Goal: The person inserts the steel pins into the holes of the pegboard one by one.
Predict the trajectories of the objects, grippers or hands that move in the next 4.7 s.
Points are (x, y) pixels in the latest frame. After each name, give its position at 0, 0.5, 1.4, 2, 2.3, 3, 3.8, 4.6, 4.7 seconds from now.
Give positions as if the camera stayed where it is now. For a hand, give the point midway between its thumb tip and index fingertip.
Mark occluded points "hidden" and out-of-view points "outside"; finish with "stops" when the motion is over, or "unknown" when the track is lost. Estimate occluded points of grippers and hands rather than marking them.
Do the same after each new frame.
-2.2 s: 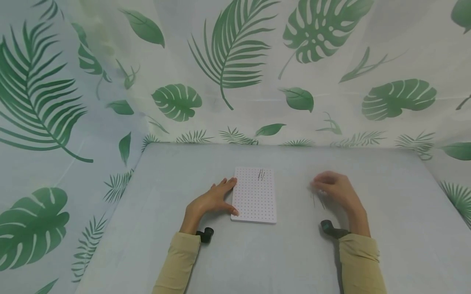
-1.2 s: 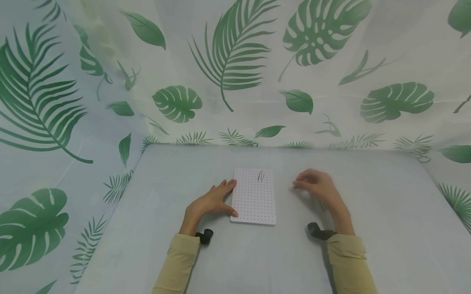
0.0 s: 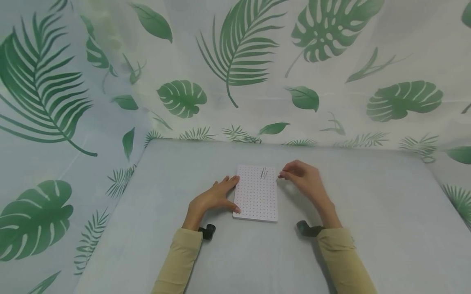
thin steel pin: (278, 179) (267, 177) (263, 179) stops
right hand: (290, 173) (278, 172) (272, 175) (275, 176) (281, 177) (298, 183) (316, 192) (322, 196) (323, 197)

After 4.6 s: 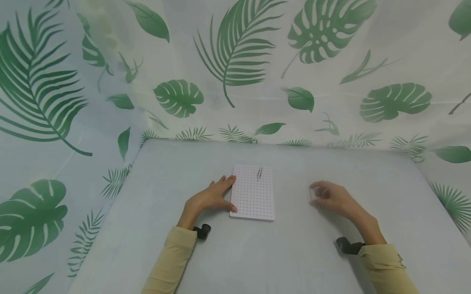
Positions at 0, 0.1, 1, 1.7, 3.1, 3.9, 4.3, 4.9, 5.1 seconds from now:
thin steel pin: (311, 194) (310, 194) (309, 193) (297, 185) (270, 178) (262, 175) stops
right hand: (317, 195) (318, 195) (319, 189) (305, 183) (279, 174) (272, 173) (271, 173) (273, 176) (277, 176)

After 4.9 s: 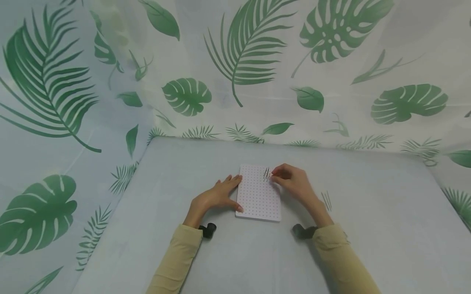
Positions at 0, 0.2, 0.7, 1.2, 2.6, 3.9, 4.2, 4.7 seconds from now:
thin steel pin: (324, 200) hidden hidden hidden (325, 197) (322, 195) (318, 193) (305, 189)
right hand: (280, 176) (284, 177) (298, 179) (311, 184) (331, 198) (334, 192) (329, 190) (317, 187)

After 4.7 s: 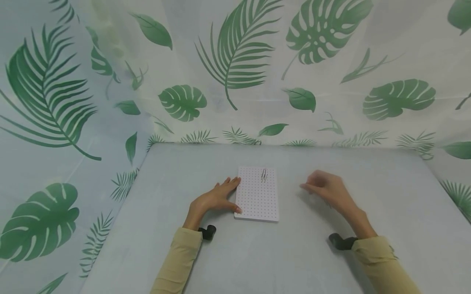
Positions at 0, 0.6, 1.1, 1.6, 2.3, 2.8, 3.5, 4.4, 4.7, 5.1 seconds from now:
thin steel pin: (301, 188) (286, 184) (275, 180) (267, 181) (262, 181) (263, 181) (262, 179) (262, 179) hidden hidden
right hand: (313, 186) (296, 181) (283, 176) (277, 177) (272, 179) (272, 180) (286, 185) (320, 194) (331, 196) (332, 196)

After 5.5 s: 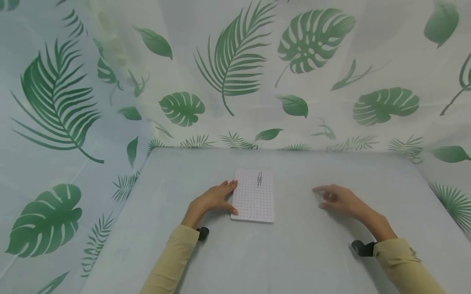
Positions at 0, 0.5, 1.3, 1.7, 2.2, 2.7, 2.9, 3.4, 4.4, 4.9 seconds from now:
thin steel pin: (316, 197) (319, 196) (310, 193) (299, 189) (282, 185) (269, 183) (266, 182) (261, 184) stops
right hand: (323, 197) (326, 196) (320, 189) (310, 185) (292, 181) (278, 179) (275, 179) (271, 181) (287, 184) (308, 191)

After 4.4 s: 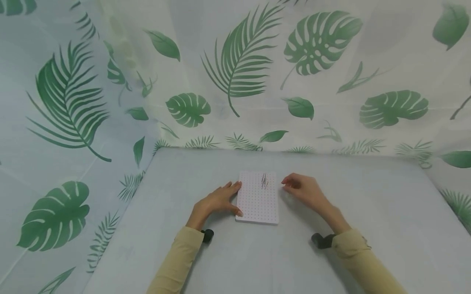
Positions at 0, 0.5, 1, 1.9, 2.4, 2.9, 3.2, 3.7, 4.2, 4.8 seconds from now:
thin steel pin: hidden hidden hidden (326, 204) (326, 201) (323, 200) (321, 200) (316, 198) (306, 196) (289, 192)
right hand: (291, 186) (313, 194) (329, 200) (332, 204) (335, 200) (333, 197) (331, 196) (324, 195) (314, 193) (299, 188)

